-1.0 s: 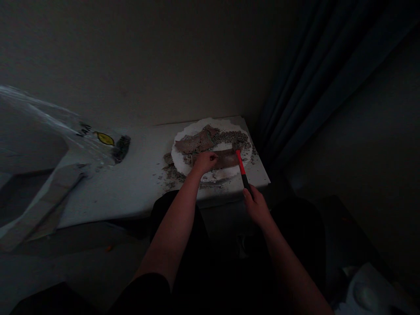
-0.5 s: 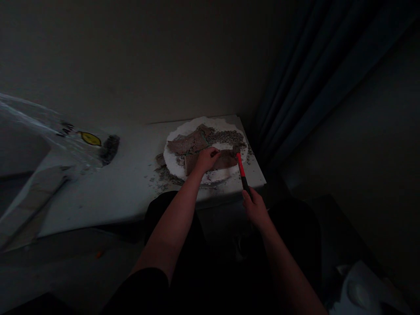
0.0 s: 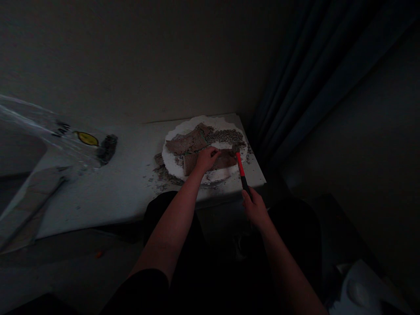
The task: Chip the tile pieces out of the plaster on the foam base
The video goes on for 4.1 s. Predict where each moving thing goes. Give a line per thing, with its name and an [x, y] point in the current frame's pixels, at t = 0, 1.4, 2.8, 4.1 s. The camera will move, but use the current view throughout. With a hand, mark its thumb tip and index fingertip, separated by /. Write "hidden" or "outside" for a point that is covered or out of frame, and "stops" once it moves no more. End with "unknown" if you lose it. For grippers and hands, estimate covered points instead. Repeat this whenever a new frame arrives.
hammer with red and black handle: [241, 171] [235, 167] stops

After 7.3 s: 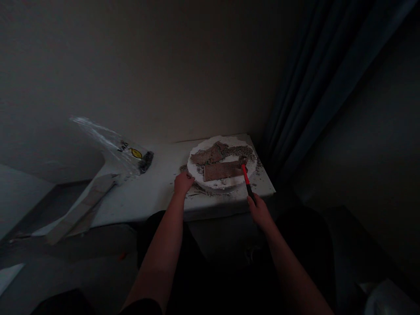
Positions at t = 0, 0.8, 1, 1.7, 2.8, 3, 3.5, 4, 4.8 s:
hammer with red and black handle: [246, 179] [248, 178] [248, 177] [247, 176] [246, 171] stops
left hand: [194, 178]/[193, 178] [233, 164]/[234, 165] stops
right hand: [248, 197]/[246, 195] [252, 195]/[248, 193] [252, 195]/[248, 193] [251, 194]/[248, 193] [248, 190]/[245, 190] stops

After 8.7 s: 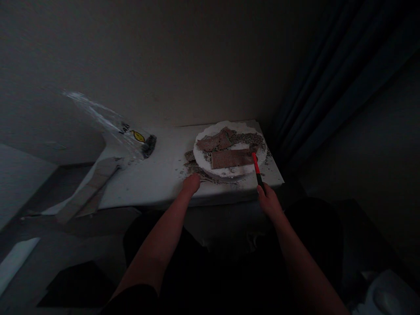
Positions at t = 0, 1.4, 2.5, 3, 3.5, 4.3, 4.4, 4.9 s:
hammer with red and black handle: [257, 169] [261, 167] [264, 168] [263, 168] [264, 164] [264, 157] [260, 161] [263, 155]
left hand: [198, 181]/[199, 181] [242, 153]/[242, 154] [245, 151]/[245, 151] stops
right hand: [258, 186]/[255, 184] [264, 186]/[259, 184] [268, 187]/[263, 184] [268, 187]/[263, 185] unknown

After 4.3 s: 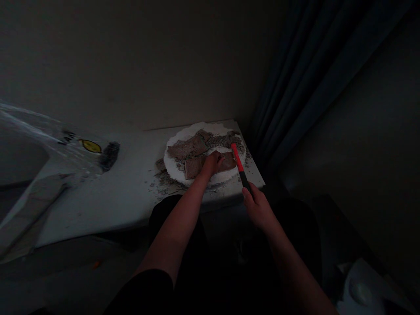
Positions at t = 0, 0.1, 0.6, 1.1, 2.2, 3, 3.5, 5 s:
hammer with red and black handle: [240, 166] [237, 170] [239, 164] [235, 171] [234, 176] [245, 178] [254, 180] [251, 170]
left hand: [223, 159]/[222, 160] [223, 159]/[222, 160] [224, 159]/[222, 161] [223, 160]/[222, 161] [210, 158]/[215, 150] [174, 197]/[174, 195] [181, 171]/[182, 169] [224, 157]/[223, 160]
right hand: [243, 190]/[238, 187] [243, 190]/[238, 187] [242, 192]/[238, 186] [239, 193]/[235, 189] [237, 197]/[233, 193] unknown

